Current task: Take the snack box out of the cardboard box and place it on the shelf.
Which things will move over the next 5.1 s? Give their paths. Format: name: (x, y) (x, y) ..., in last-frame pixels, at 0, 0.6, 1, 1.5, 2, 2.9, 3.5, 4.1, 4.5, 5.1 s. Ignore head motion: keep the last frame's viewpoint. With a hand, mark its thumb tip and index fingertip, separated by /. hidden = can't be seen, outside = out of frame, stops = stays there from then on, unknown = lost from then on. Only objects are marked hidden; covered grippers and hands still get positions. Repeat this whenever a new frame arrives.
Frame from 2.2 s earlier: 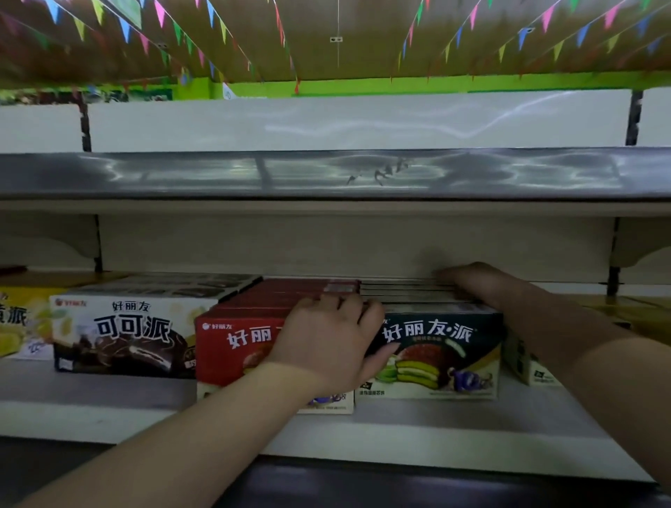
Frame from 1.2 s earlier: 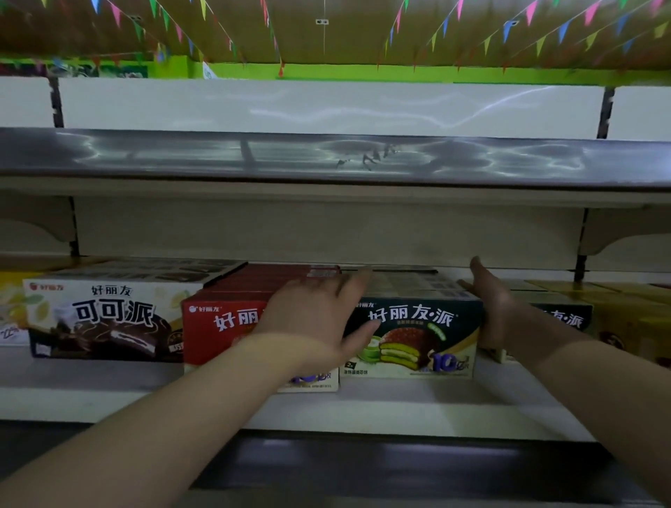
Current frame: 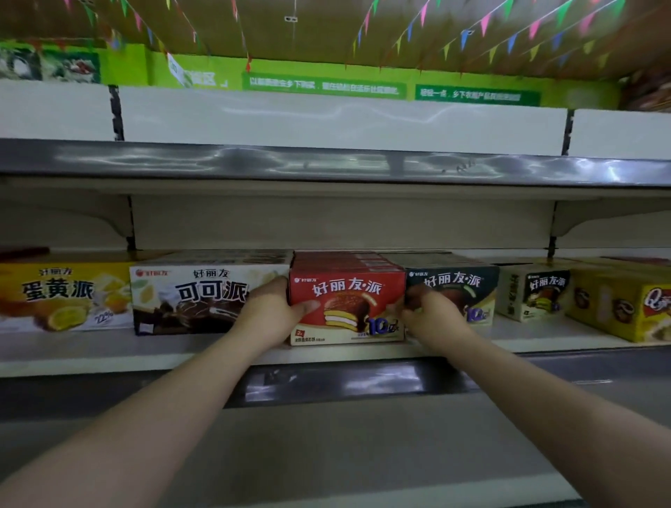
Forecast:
yellow Q cake box: (652, 311) (652, 311) (652, 311) (652, 311) (652, 311) (652, 311) (656, 307) (642, 305) outside (645, 307)
left hand: (317, 297)/(302, 283) (322, 308)/(289, 287) (406, 306)/(378, 250) (430, 303)/(382, 255) (603, 285)/(581, 264) outside outside outside outside outside/(670, 271)
right hand: (393, 308)/(400, 301) (401, 295)/(415, 297) (452, 273)/(471, 274) (447, 279)/(456, 277) (596, 264)/(579, 250) outside outside (661, 261)/(652, 273) outside/(652, 272) outside

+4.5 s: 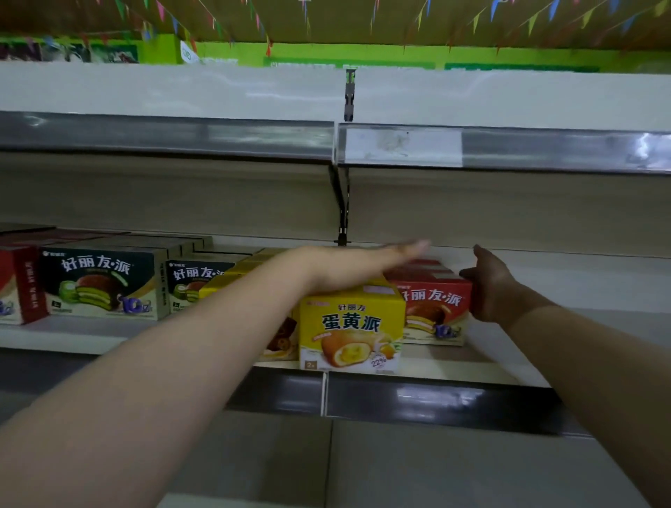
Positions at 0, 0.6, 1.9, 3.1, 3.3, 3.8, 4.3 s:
yellow Q cake box: (270, 333) (243, 315) (236, 324) (258, 318) (253, 319) stops
left hand: (428, 241)/(416, 244) (345, 339)/(333, 274) (259, 274)/(214, 225) (261, 319)/(230, 282) (263, 321)/(203, 272) (231, 322)/(203, 269) (185, 354)/(198, 372)
right hand: (474, 242)/(454, 278) (420, 264)/(426, 273) (341, 257)/(374, 240) (301, 349)/(315, 277) (299, 348)/(309, 268) (445, 314)/(424, 325) (397, 357)/(398, 386)

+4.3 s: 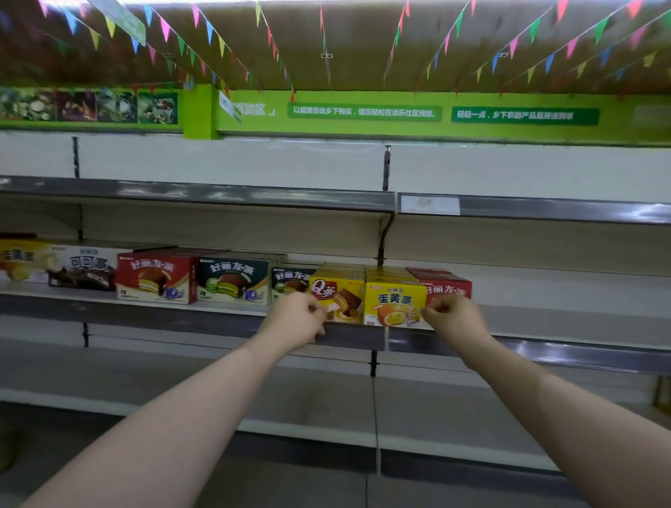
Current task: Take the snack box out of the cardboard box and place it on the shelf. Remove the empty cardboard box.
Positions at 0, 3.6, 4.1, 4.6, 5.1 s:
left hand: (320, 305)/(325, 315) outside unknown

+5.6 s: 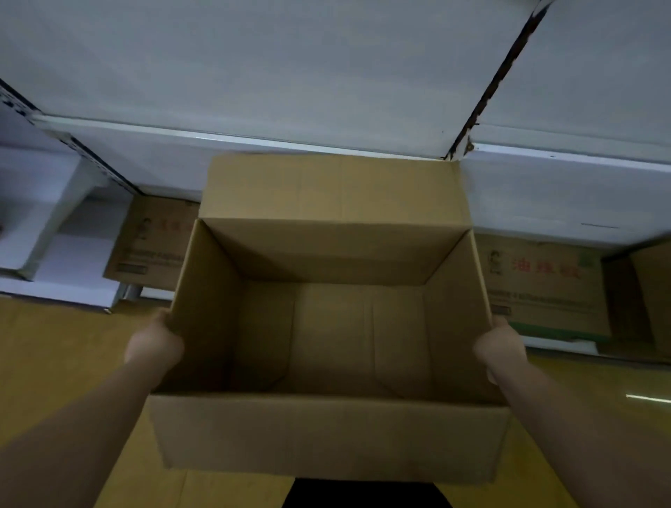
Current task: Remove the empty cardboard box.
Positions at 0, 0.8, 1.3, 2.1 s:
open brown cardboard box: (331, 319) (336, 343) (351, 285) (350, 268)
left hand: (174, 336)/(171, 318) (205, 320)/(203, 313) (252, 281)/(246, 275) (270, 260)/(248, 236)
right hand: (490, 343)/(489, 318) (472, 355)/(476, 345) (461, 299)/(464, 288) (446, 277)/(464, 269)

